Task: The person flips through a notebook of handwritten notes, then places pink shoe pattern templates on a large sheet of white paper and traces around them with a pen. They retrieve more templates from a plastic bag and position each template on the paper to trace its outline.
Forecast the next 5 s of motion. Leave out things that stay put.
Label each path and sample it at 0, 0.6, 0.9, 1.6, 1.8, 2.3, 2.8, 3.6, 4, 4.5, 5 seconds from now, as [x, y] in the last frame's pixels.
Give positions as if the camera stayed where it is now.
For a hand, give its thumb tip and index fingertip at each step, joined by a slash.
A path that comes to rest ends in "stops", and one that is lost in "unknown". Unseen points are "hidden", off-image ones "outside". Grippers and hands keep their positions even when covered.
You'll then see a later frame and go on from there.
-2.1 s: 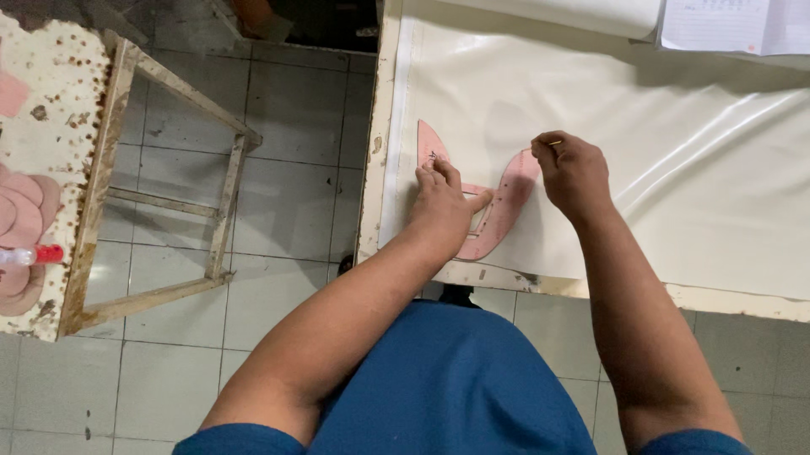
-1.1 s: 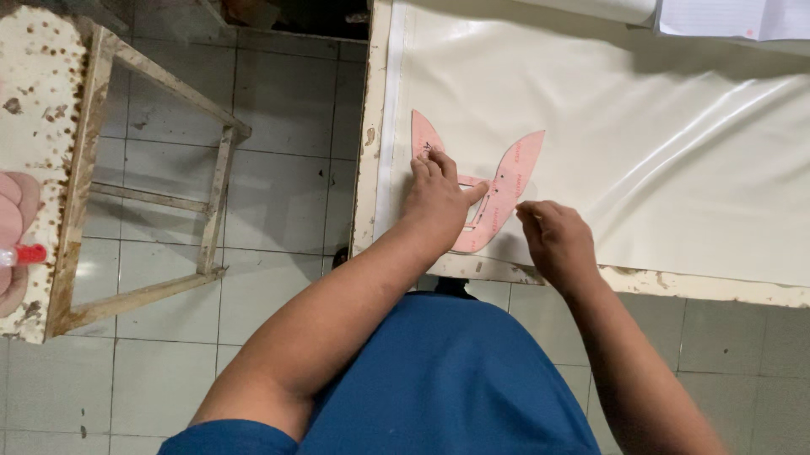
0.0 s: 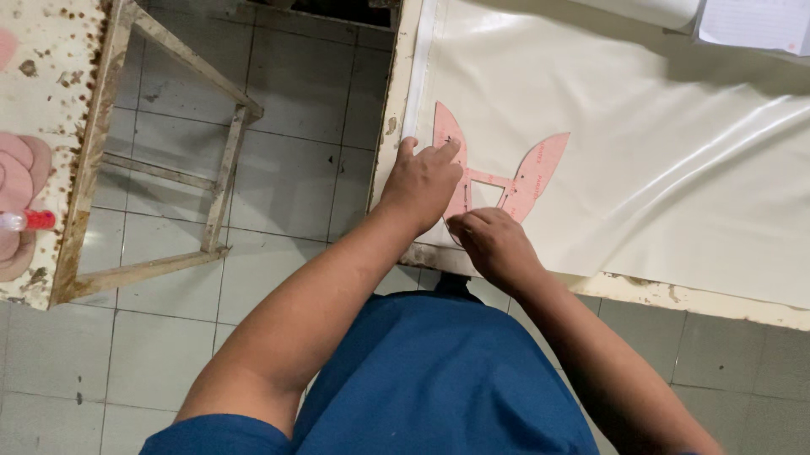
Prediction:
pink U-shaped shoe pattern template: [504, 183] [515, 189] [535, 173] [494, 181] [495, 180] [487, 177] [498, 180] stops
thin yellow pen: [453, 231] [478, 172] [481, 169] [487, 162] [485, 195] [480, 189] [481, 203] [473, 221] [480, 224] [505, 225] [534, 205]
left hand: [446, 179]/[448, 183] [468, 215]/[465, 197] [478, 225]/[472, 205] [448, 198]/[454, 184] [450, 195]/[452, 190] [448, 196]/[452, 190] [453, 204]/[453, 185] [453, 204]/[452, 185] [453, 211]/[452, 186] [453, 201]/[454, 184] [452, 212]/[456, 165]
right hand: [456, 232]/[452, 223] [488, 181]/[482, 170] [447, 197]/[442, 195] [497, 157]/[498, 152] [493, 199]/[493, 190] [485, 194]/[487, 186] [482, 209]/[480, 198] [476, 227]/[472, 218] [485, 228]/[483, 220] [503, 229]/[504, 223] [519, 205]/[522, 197]

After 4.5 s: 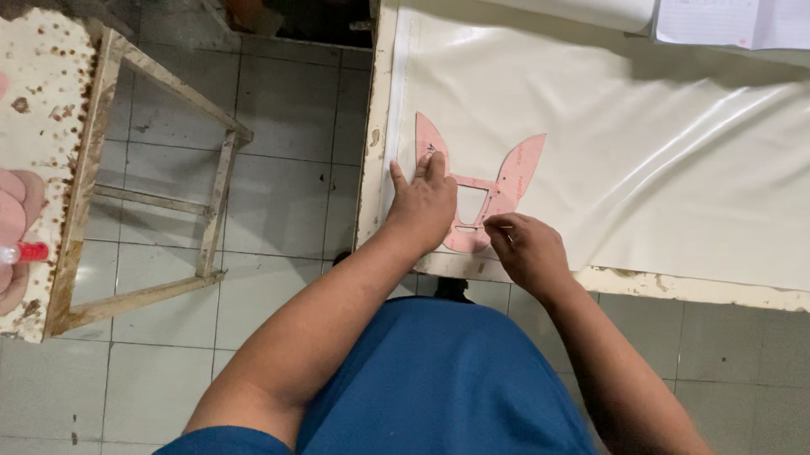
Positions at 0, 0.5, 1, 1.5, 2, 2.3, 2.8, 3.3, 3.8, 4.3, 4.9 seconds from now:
pink U-shaped shoe pattern template: [486, 186] [485, 186] [486, 184] [486, 185] [485, 185] [484, 185] [486, 186] [517, 167] [518, 167] [516, 167] [476, 199]
thin yellow pen: [492, 226] [518, 205] [511, 210] [485, 225] [535, 179] [535, 178] [522, 191] [468, 170] [471, 177] [466, 180] [537, 172]
left hand: [441, 207]/[441, 190] [440, 217]/[441, 172] [440, 205]/[442, 176] [439, 209]/[441, 177] [443, 225]/[442, 174] [443, 228]/[442, 171] [445, 230]/[437, 179] [441, 215]/[446, 182] [441, 214]/[436, 179] [440, 225]/[431, 183] [435, 232]/[424, 176]
right hand: [490, 230]/[491, 224] [504, 206]/[506, 198] [499, 215]/[500, 209] [488, 226]/[491, 220] [522, 180]/[521, 177] [521, 180]/[518, 178] [510, 191]/[512, 191] [459, 173]/[457, 168] [460, 180]/[458, 176] [467, 182]/[463, 179] [526, 178]/[520, 182]

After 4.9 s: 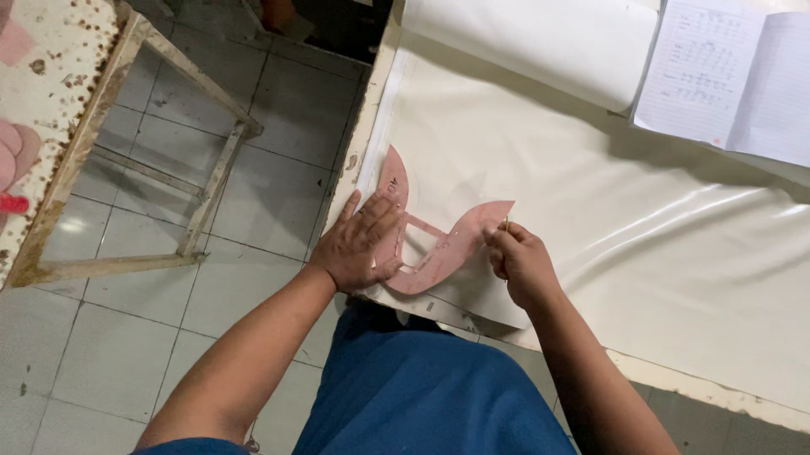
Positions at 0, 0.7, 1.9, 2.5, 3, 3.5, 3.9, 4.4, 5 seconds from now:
pink U-shaped shoe pattern template: [443, 238] [542, 180] [480, 149] stops
thin yellow pen: [506, 224] [562, 225] [528, 168] stops
left hand: [397, 262]/[396, 207] [389, 244]/[394, 210] [418, 165]/[421, 121] [419, 165]/[421, 119] [417, 162]/[419, 115] [421, 166]/[419, 118] stops
right hand: [494, 227]/[490, 230] [539, 228]/[558, 204] [504, 179]/[524, 154] [513, 173]/[530, 147] stops

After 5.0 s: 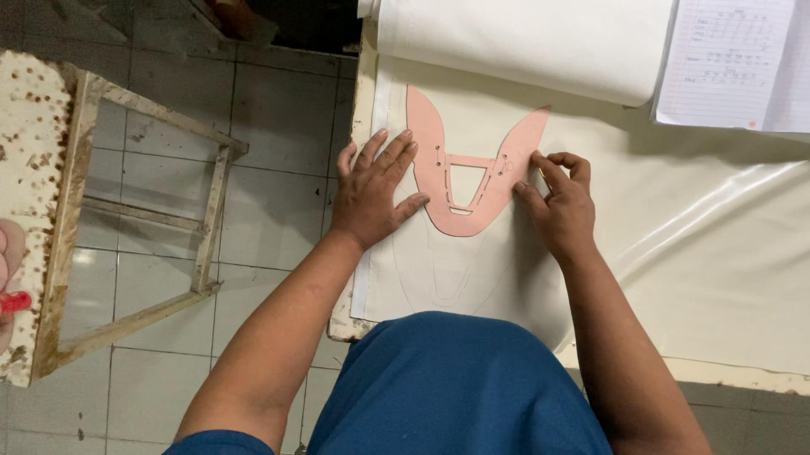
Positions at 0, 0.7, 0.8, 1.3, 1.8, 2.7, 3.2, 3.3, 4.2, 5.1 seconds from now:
pink U-shaped shoe pattern template: [481, 163] [481, 164] [482, 164] [481, 164] [430, 136] [490, 167] [480, 165] [473, 164] [462, 162] [482, 166]
thin yellow pen: [544, 177] [541, 181] [541, 180] [540, 178] hidden hidden hidden [442, 119] [462, 166] [503, 161]
left hand: [428, 198]/[413, 147] [432, 216]/[424, 159] [433, 216]/[423, 159] [425, 197]/[424, 173] [460, 201]/[450, 159] [454, 198]/[442, 155] [436, 202]/[431, 169] [447, 173]/[433, 155] [438, 188]/[440, 160] [438, 204]/[469, 160]
right hand: [519, 188]/[535, 156] [518, 188]/[535, 157] [518, 189]/[535, 157] [519, 189]/[535, 159] [447, 132]/[443, 129] [418, 77]/[415, 83] [440, 96]/[437, 99] [453, 120]/[451, 119] [471, 173]/[470, 166] [515, 168]/[514, 163]

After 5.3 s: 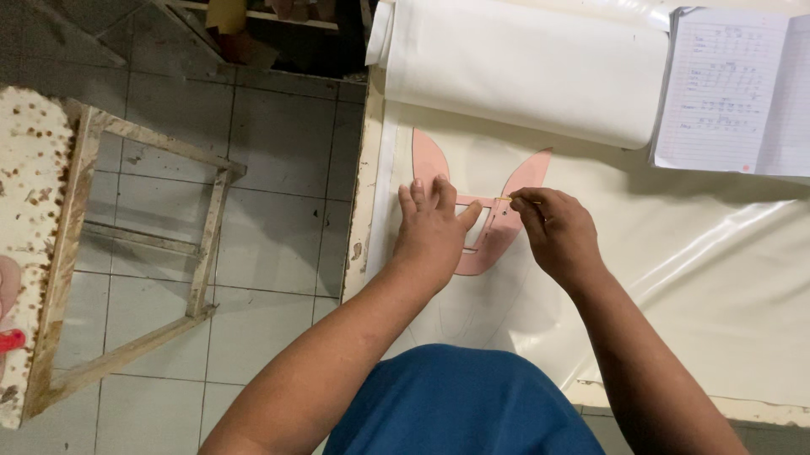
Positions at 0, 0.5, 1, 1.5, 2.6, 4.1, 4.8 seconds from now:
thin yellow pen: [506, 198] [532, 164] [563, 148] [533, 224] hidden [480, 240] [489, 252]
left hand: [450, 236]/[475, 199] [447, 237]/[473, 199] [440, 244]/[473, 200] [446, 234]/[472, 198] [443, 220]/[442, 200] [439, 229]/[442, 212] [436, 236]/[439, 224]
right hand: [520, 203]/[518, 198] [539, 165]/[538, 163] [573, 146]/[575, 143] [539, 235]/[537, 228] [466, 238]/[464, 230] [485, 238]/[484, 234] [494, 256]/[494, 248]

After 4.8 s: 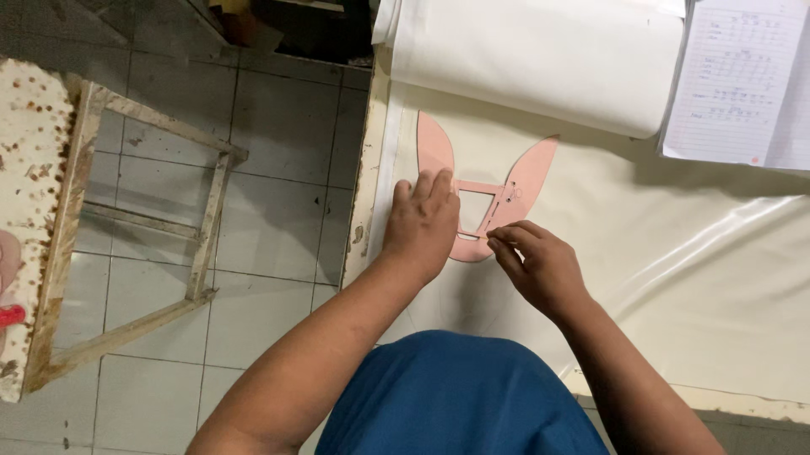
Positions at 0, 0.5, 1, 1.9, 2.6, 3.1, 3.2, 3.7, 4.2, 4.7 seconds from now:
pink U-shaped shoe pattern template: [489, 190] [490, 189] [489, 189] [489, 189] [490, 190] [490, 189] [489, 189] [489, 189] [496, 188] [516, 184]
thin yellow pen: [491, 239] [501, 222] [509, 204] [534, 206] [505, 201] hidden hidden hidden hidden hidden
left hand: [439, 222]/[442, 210] [444, 212]/[444, 202] [438, 207]/[443, 192] [436, 211]/[441, 197] [436, 209]/[442, 192] [438, 225]/[441, 197] [435, 211]/[444, 189] [435, 210]/[440, 196] [430, 210]/[442, 191] [433, 205]/[444, 173]
right hand: [496, 243]/[497, 235] [502, 231]/[505, 223] [509, 212]/[510, 206] [522, 203]/[525, 201] [510, 206]/[512, 197] [462, 244]/[461, 231] [462, 239]/[463, 230] [461, 226]/[457, 214] [462, 200]/[459, 190] [457, 190]/[452, 177]

